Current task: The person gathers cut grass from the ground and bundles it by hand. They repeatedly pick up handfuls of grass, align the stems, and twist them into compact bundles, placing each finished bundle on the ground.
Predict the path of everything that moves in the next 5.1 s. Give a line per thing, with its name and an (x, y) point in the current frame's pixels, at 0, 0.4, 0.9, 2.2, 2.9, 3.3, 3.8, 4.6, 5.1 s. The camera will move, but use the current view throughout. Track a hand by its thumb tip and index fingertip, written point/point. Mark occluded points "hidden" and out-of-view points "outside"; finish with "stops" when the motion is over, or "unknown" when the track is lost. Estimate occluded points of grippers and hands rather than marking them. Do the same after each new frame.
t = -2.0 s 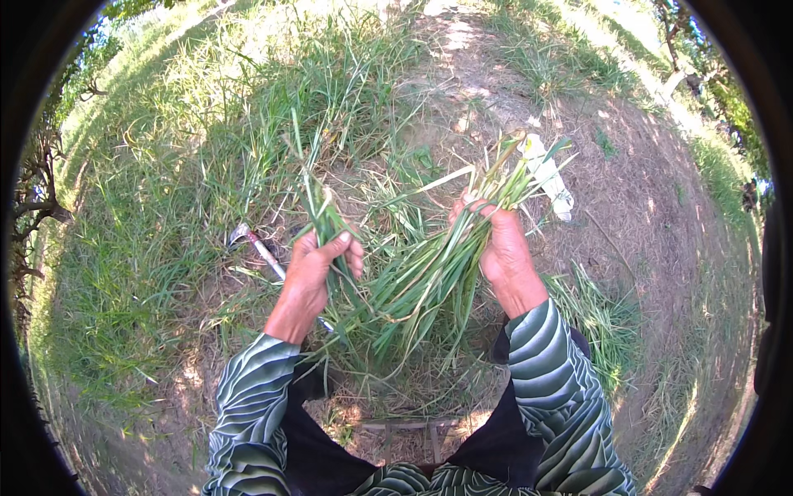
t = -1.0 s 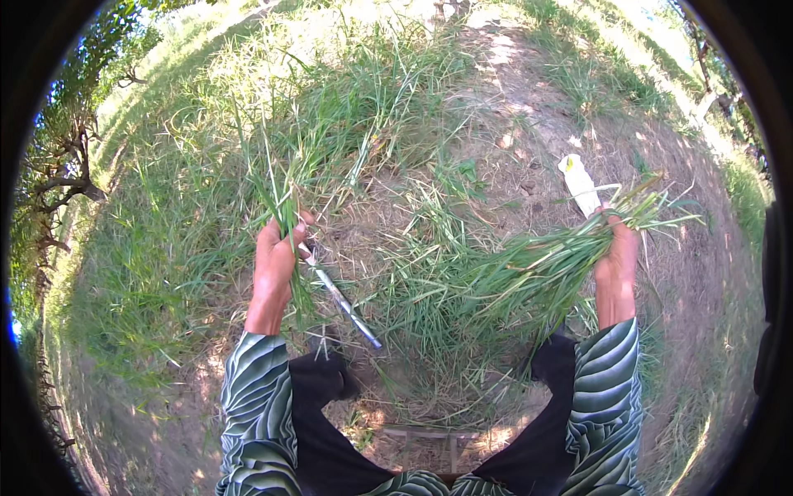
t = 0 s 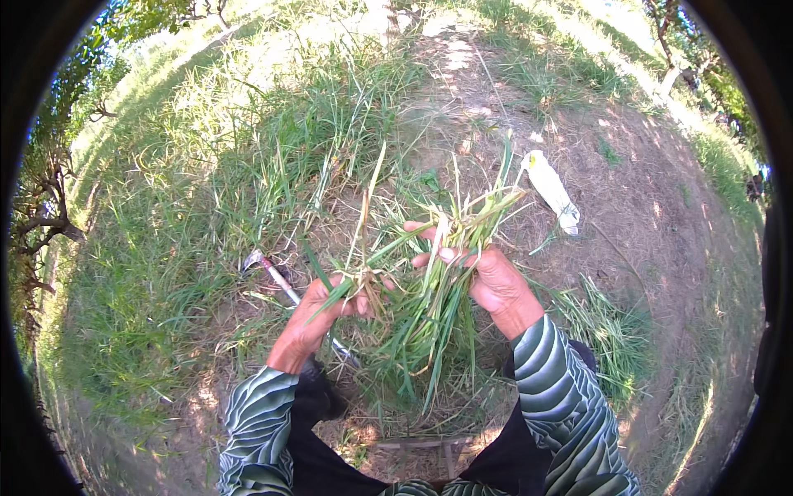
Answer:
large bundle of cut grass: (449, 273) (460, 270) (494, 254) (427, 291) (435, 287) (446, 284) (450, 284) (436, 290) (428, 289)
small bunch of grass stalks: (357, 275) (370, 295) (219, 256) (373, 269) (357, 265) (335, 259) (338, 262) (365, 268) (357, 268)
left hand: (362, 301)/(365, 304) (354, 322)/(357, 324) (239, 267)/(239, 254) (395, 296)/(392, 288) (378, 271)/(385, 278) (353, 259)/(360, 259) (363, 261)/(365, 259) (385, 287)/(393, 282) (379, 285)/(388, 281)
right hand: (445, 250)/(430, 227) (478, 223)/(466, 212) (511, 213)/(507, 200) (418, 270)/(414, 257) (433, 261)/(434, 243) (446, 253)/(446, 238) (439, 261)/(439, 247) (420, 279)/(414, 250) (413, 281)/(409, 252)

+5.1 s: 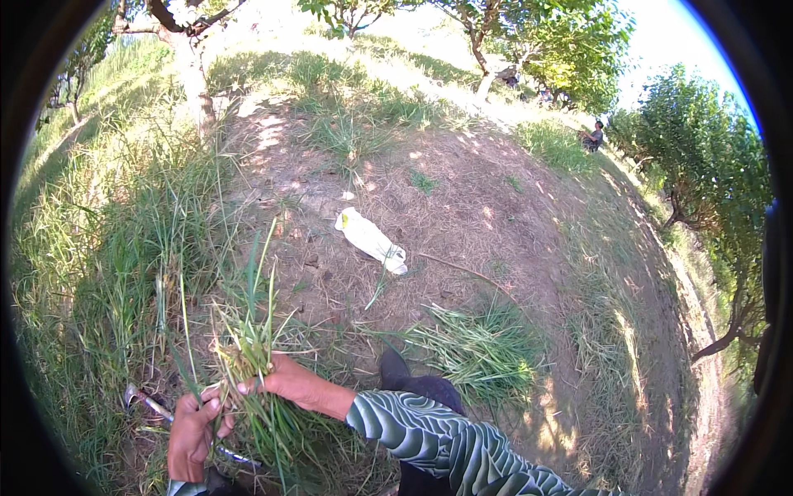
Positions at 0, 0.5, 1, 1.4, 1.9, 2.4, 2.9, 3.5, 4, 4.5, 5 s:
large bundle of cut grass: (258, 391) (261, 391) (268, 377) (265, 376) (269, 362) (296, 351) (266, 388) (274, 375) (299, 356) (296, 356) (285, 365)
small bunch of grass stalks: (197, 391) (196, 390) (200, 394) (193, 391) (183, 395) (165, 396) (189, 391) (172, 386) (188, 389) (230, 394) (220, 396)
left hand: (219, 400)/(226, 394) (217, 397)/(225, 394) (216, 399)/(224, 406) (207, 391)/(216, 407) (195, 403)/(203, 425) (183, 401)/(192, 407) (209, 395)/(219, 405) (189, 388)/(201, 384) (199, 401)/(205, 392) (245, 416)/(245, 404) (234, 402)/(241, 403)
right hand: (240, 389)/(231, 363) (242, 393)/(228, 366) (242, 364)/(241, 343) (243, 371)/(236, 337) (260, 356)/(252, 338) (271, 338)/(275, 320) (246, 380)/(238, 356) (259, 350)/(257, 328) (295, 306)/(292, 299) (289, 312)/(286, 302) (272, 334)/(268, 319)

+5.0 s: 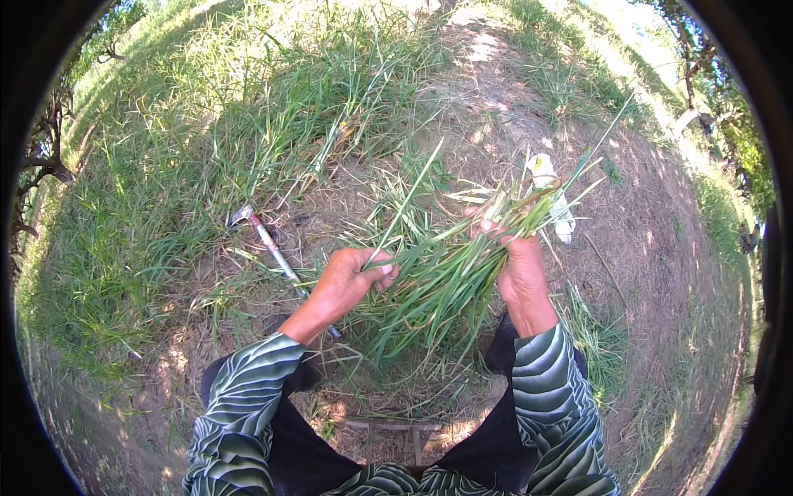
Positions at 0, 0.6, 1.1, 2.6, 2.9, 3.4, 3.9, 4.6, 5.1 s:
large bundle of cut grass: (477, 260) (451, 267) (480, 245) (472, 239) (481, 240) (476, 239) (474, 241) (420, 256) (370, 294)
small bunch of grass stalks: (375, 254) (374, 241) (354, 230) (387, 255) (377, 251) (378, 258) (402, 268) hidden hidden
left hand: (388, 268)/(393, 273) (381, 255)/(382, 265) (370, 226)/(377, 232) (409, 276)/(409, 286) (402, 264)/(406, 270) (393, 275)/(399, 278) (391, 290)/(399, 280) (372, 262)/(378, 256) (334, 287)/(332, 279)
right hand: (486, 224)/(484, 208) (433, 259)/(437, 243) (471, 222)/(473, 203) (477, 212)/(479, 202) (486, 206)/(489, 194) (478, 209)/(477, 196) (470, 217)/(469, 205) (406, 260)/(404, 239) (367, 304)/(364, 279)

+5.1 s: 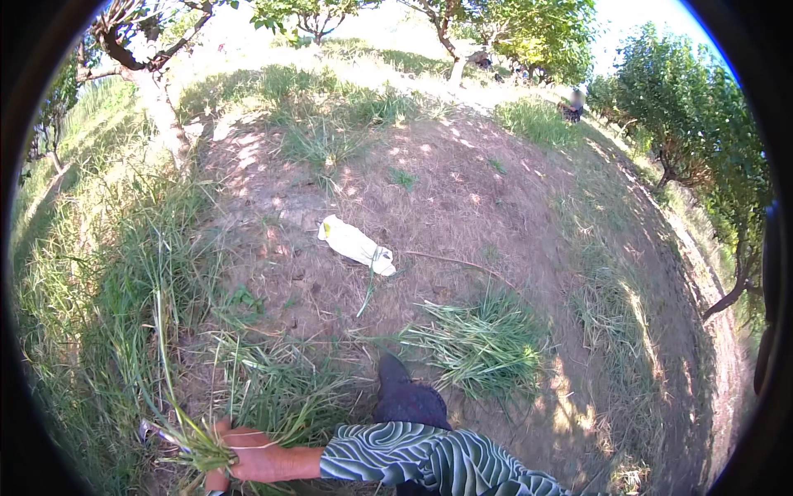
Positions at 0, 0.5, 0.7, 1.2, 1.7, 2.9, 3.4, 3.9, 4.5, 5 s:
large bundle of cut grass: (223, 454) (238, 407) (244, 398) (249, 394) (274, 384) (254, 424) (254, 414) (257, 411) (295, 367) (262, 404)
small bunch of grass stalks: hidden (172, 397) (158, 405) (120, 419) (131, 426) (197, 424) (207, 424) (212, 428) (127, 445) (176, 425)
left hand: (230, 452)/(226, 446) (185, 415)/(180, 404) (167, 419)/(158, 409) (122, 418)/(127, 417) (140, 424)/(144, 418) (216, 433)/(222, 423) (226, 433)/(235, 430) (228, 430)/(239, 440) (116, 431)/(127, 437) (191, 431)/(195, 425)
right hand: (226, 462)/(211, 446) (222, 414)/(215, 397) (226, 398)/(223, 384) (228, 392)/(227, 379) (253, 374)/(254, 355) (235, 426)/(230, 405) (236, 406)/(232, 384) (233, 405)/(230, 382) (270, 325)/(275, 308) (240, 386)/(240, 370)

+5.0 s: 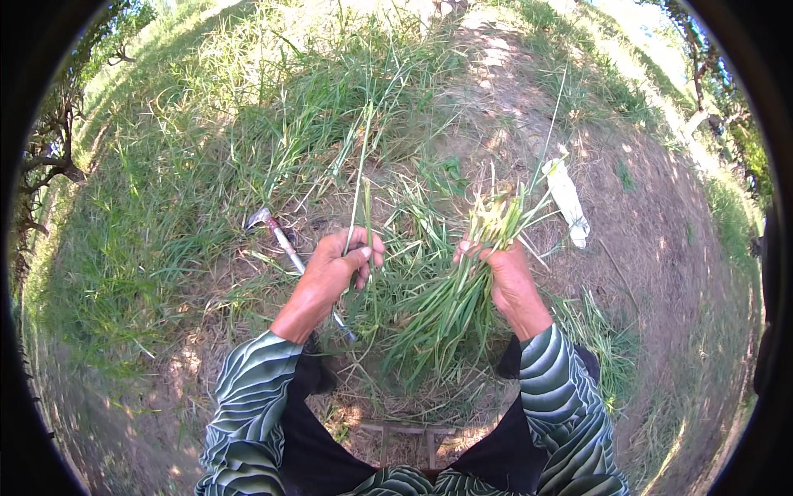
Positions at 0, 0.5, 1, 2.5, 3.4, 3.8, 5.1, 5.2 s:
large bundle of cut grass: (471, 275) (449, 280) (477, 270) (490, 259) (430, 260) (506, 220) (283, 216) (219, 225)
small bunch of grass stalks: (356, 236) (410, 259) (369, 235) hidden hidden hidden hidden hidden
left hand: (369, 252)/(380, 250) (420, 280)/(430, 283) (392, 247)/(402, 244) (377, 259)/(381, 243) (441, 319)/(427, 246) (406, 286)/(401, 211) (304, 221)/(291, 191) (234, 228)/(224, 196)
right hand: (466, 245)/(472, 231) (446, 263)/(446, 243) (489, 240)/(488, 223) (535, 217)/(531, 206) (458, 229)/(463, 213) (563, 191)/(556, 185) (478, 236)/(473, 213) (469, 240)/(464, 225)

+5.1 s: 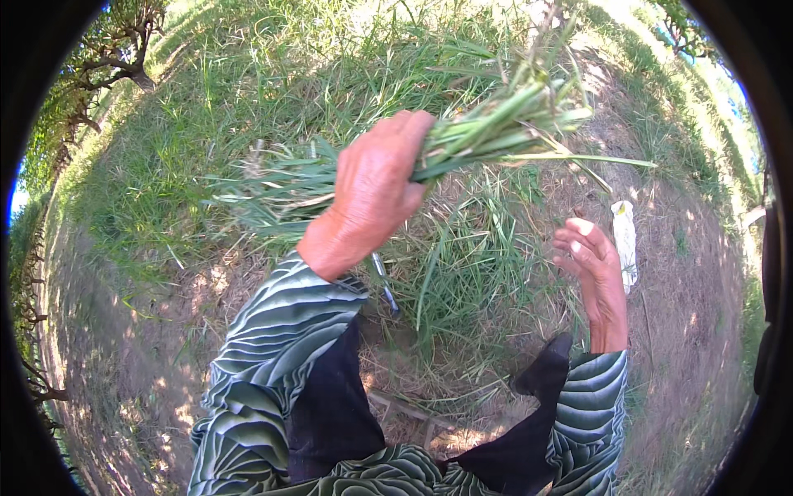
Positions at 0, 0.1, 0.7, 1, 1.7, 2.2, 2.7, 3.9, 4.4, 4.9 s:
large bundle of cut grass: (390, 161) (323, 146) (156, 293) (146, 358) (295, 276) stops
loose handful of cut grass: hidden hidden (438, 280) (438, 280) (438, 280) (438, 280) (438, 280) (446, 271) (452, 268) (437, 259)
left hand: (426, 171)/(429, 136) (349, 152)/(356, 115) (158, 300)/(140, 281) (154, 350)/(148, 332) (259, 284)/(246, 255) (399, 245)/(406, 241) (418, 269)/(422, 269) (445, 269)/(440, 264) (457, 268)/(452, 266) (441, 254)/(441, 253)
right hand: (575, 245)/(573, 223) (563, 246)/(561, 232) (501, 269)/(496, 262) (495, 274)/(490, 269) (500, 271)/(495, 267) (535, 279)/(528, 271) (558, 312)/(553, 299) (505, 310)/(506, 296) (453, 292)/(460, 287) (507, 240)/(528, 222)

